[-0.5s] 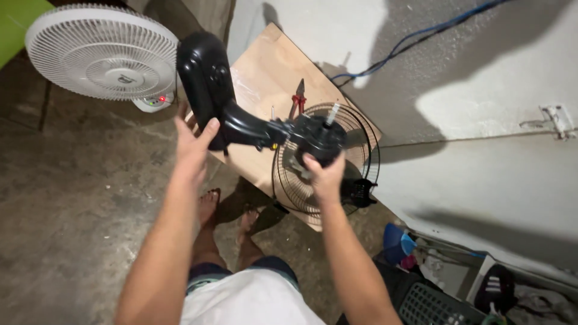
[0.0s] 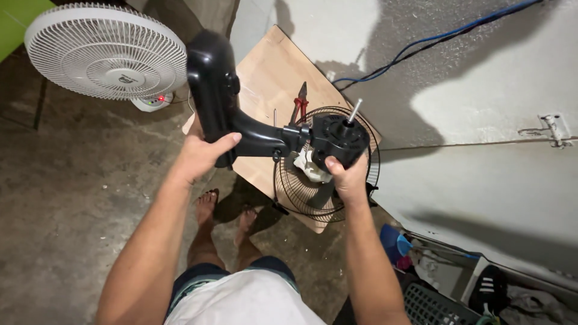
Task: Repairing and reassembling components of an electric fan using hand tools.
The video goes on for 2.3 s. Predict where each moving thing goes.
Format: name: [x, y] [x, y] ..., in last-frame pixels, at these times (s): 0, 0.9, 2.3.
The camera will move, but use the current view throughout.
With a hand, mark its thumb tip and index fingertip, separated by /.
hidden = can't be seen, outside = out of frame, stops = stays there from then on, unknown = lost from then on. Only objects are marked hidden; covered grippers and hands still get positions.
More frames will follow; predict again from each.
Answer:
black fan body with motor and base: [259, 137] [251, 116] [249, 121]
left hand: [237, 137]/[224, 106] [261, 137]/[252, 118] [263, 137]/[252, 122]
right hand: [329, 160]/[337, 135] [260, 138]/[289, 110] [261, 139]/[286, 106]

